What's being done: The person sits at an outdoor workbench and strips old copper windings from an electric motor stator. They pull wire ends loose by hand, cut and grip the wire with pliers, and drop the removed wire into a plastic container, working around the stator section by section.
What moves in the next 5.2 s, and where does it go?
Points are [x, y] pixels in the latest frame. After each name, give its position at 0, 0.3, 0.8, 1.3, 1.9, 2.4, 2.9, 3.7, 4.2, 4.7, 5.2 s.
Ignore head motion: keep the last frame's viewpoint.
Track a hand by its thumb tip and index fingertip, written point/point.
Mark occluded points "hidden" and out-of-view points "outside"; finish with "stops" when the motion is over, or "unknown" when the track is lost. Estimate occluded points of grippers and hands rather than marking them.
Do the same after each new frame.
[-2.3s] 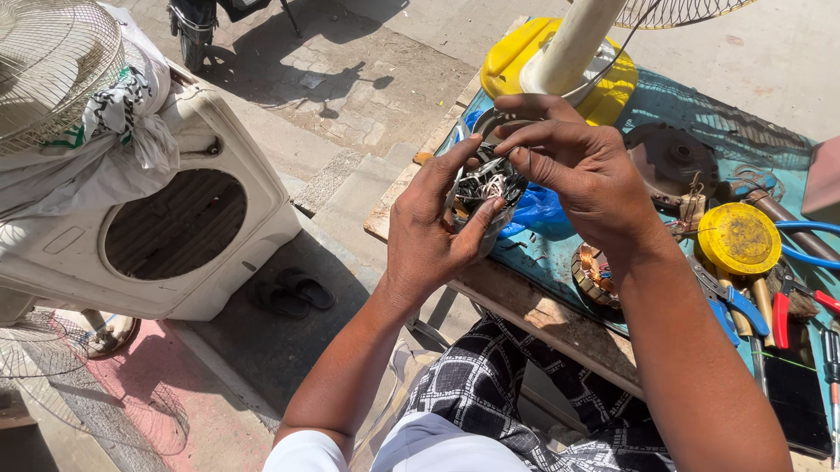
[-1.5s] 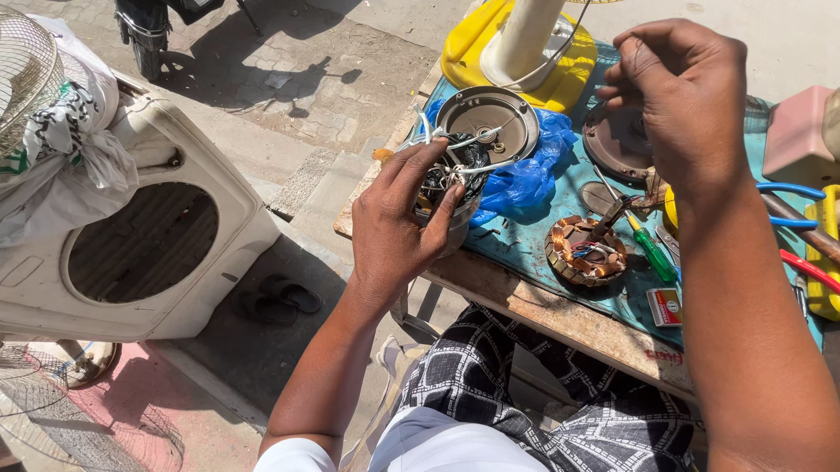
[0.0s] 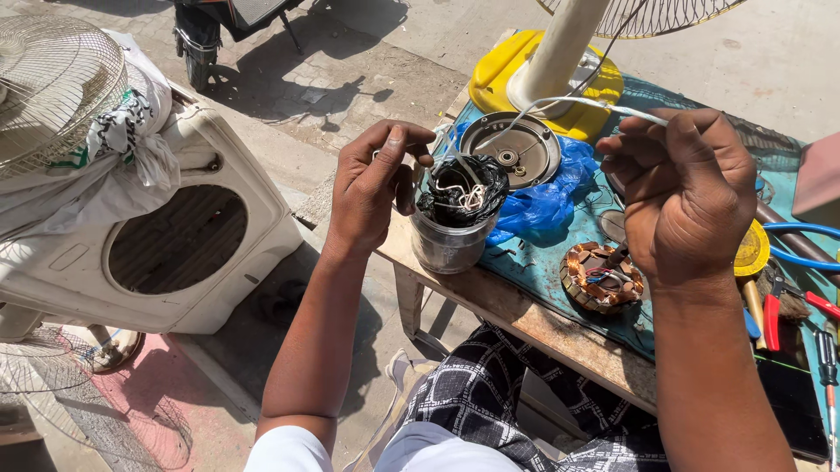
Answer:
clear plastic container of wire scraps: [457, 216] [457, 216] [457, 216] [457, 216] [457, 216] [448, 232] [452, 232] [466, 236] [455, 205] stops
long white insulation sleeve: [577, 101] [550, 151] [420, 189] [446, 142] [447, 125] [460, 227] [502, 208] [534, 235] [506, 237] [494, 247] [514, 253]
red-handled cutting pliers: [787, 302] [787, 302] [787, 302] [787, 302] [787, 302] [787, 302] [787, 302] [787, 302] [787, 302] [795, 303] outside
left hand: [398, 130]/[430, 137] [377, 123]/[415, 129] [388, 136]/[418, 130] [404, 149]/[425, 136] [435, 152]/[416, 99] [466, 257]/[476, 191] [482, 195]/[496, 172] [502, 232]/[492, 155] [508, 293]/[514, 278] [491, 295]/[495, 267] [518, 316]/[522, 283]
right hand: [690, 123]/[661, 133] [590, 148]/[576, 157] [451, 215]/[446, 202] [461, 140]/[463, 94] [508, 147]/[502, 136] [488, 226]/[468, 212] [532, 232]/[527, 208] [568, 264]/[581, 254] [535, 335]/[536, 314] [779, 329]/outside [830, 352]/outside

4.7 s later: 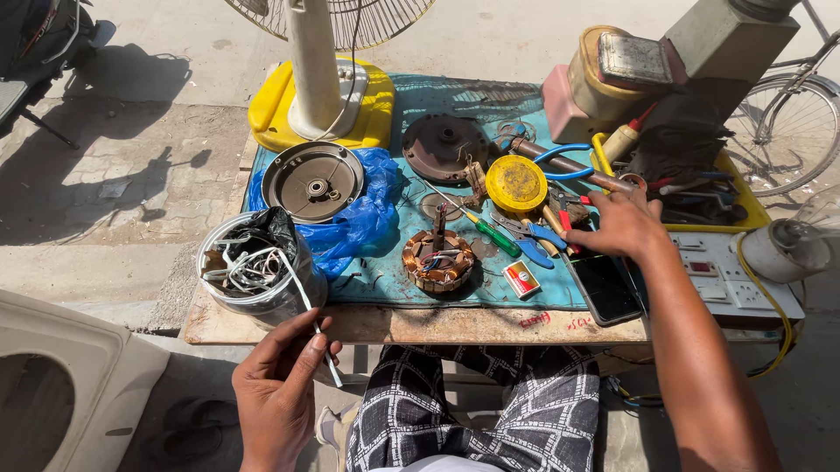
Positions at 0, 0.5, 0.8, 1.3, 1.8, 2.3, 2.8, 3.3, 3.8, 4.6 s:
long white insulation sleeve: [304, 295] [314, 295] [315, 292] [319, 293] [325, 293] [322, 290] [323, 290] [322, 289] [320, 286] [317, 258]
short white sleeve piece: hidden hidden hidden hidden hidden hidden hidden hidden [257, 399] [400, 382]
red-handled cutting pliers: [568, 214] [604, 224] [666, 254] [464, 366] [384, 358] [373, 355] [383, 365] [366, 365] [352, 364] [591, 219]
left hand: [318, 343]/[313, 313] [346, 352]/[337, 319] [358, 350]/[349, 314] [337, 363]/[330, 319] [302, 382]/[306, 332] [279, 394]/[295, 344] [269, 397]/[293, 340] [261, 397]/[286, 340] [259, 402]/[294, 328] [404, 392]/[397, 369]
right hand: [565, 240]/[593, 193] [600, 240]/[628, 223] [692, 284]/[635, 252] [461, 407]/[430, 380] [377, 378]/[346, 356] [365, 373]/[316, 347] [378, 381]/[349, 364] [335, 396]/[345, 371] [314, 394]/[299, 371] [570, 227]/[595, 202]

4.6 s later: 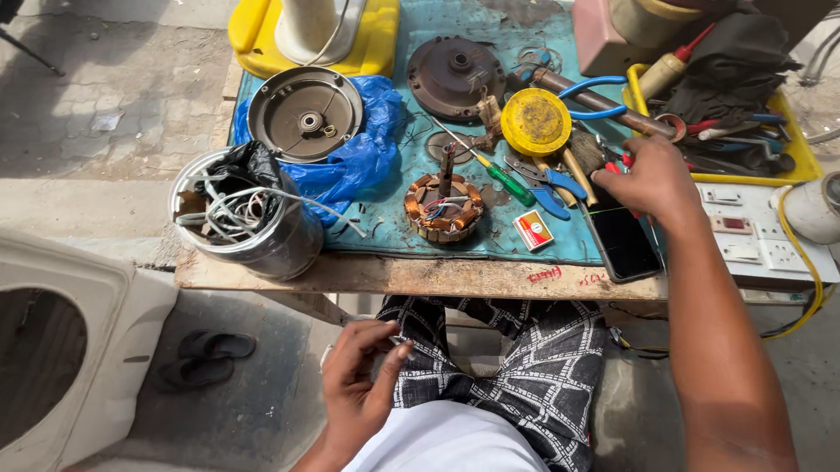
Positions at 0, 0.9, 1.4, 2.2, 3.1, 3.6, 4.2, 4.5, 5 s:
short white sleeve piece: [398, 340] [518, 283] [518, 287] [509, 306] [501, 269] [474, 231] [463, 230] [474, 217] [447, 222]
left hand: [402, 350]/[395, 326] [508, 291]/[502, 268] [515, 293]/[509, 276] [512, 308]/[504, 309] [414, 254]/[397, 235] [420, 237]/[428, 216] [416, 237]/[424, 213] [417, 235]/[425, 213] [422, 233]/[426, 213]
right hand: [595, 174]/[627, 146] [526, 293]/[527, 277] [523, 298]/[525, 281] [516, 316]/[514, 309] [497, 277]/[497, 266] [481, 235]/[482, 226] [470, 235]/[469, 225] [468, 226]/[463, 218] [449, 225]/[452, 220]

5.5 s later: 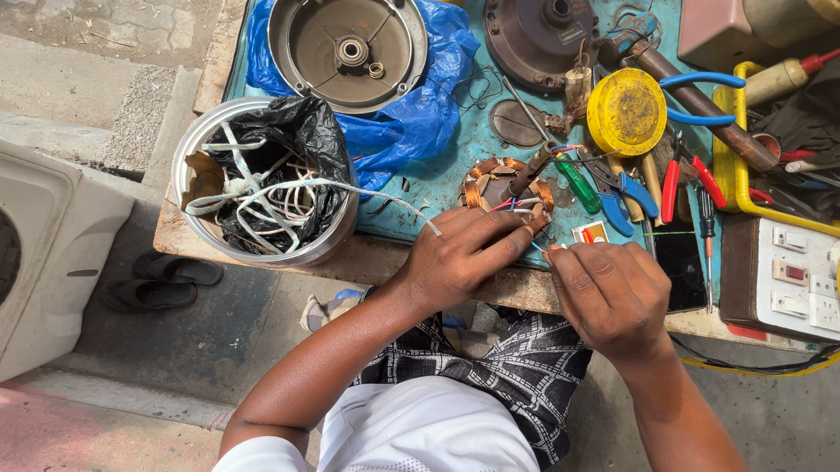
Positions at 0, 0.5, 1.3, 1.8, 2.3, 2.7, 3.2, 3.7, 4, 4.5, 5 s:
short white sleeve piece: [547, 256] [589, 264] [562, 256] [576, 257] [565, 247] [550, 245] [540, 237] [534, 232] [528, 233] stops
left hand: [512, 260]/[530, 232] [506, 259]/[526, 230] [505, 256]/[524, 228] [504, 261]/[523, 223] [505, 259]/[523, 226] [505, 260]/[525, 226] [506, 254]/[525, 224] [504, 234]/[504, 205] [498, 237]/[506, 215] [508, 237]/[504, 212] [502, 234]/[505, 215]
right hand: [552, 259]/[560, 251] [591, 269]/[597, 253] [572, 258]/[573, 249] [561, 254]/[568, 245] [550, 252]/[567, 232] [535, 249]/[555, 237] [529, 240]/[547, 230] [532, 232]/[541, 224] [530, 238]/[538, 231] [522, 236]/[535, 224] [530, 233]/[528, 220]

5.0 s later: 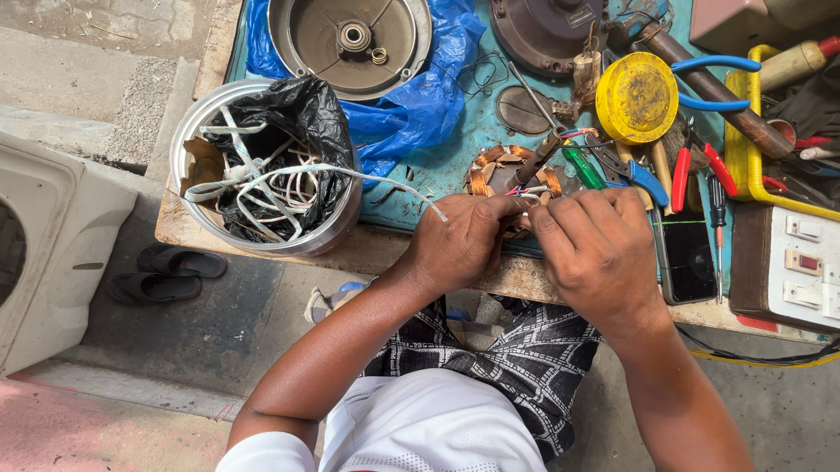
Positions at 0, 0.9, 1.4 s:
left hand: [509, 222]/[512, 202] [504, 248]/[531, 218] [503, 250]/[530, 218]
right hand: [539, 221]/[536, 208] [544, 226]/[551, 218] [649, 235]/[656, 218]

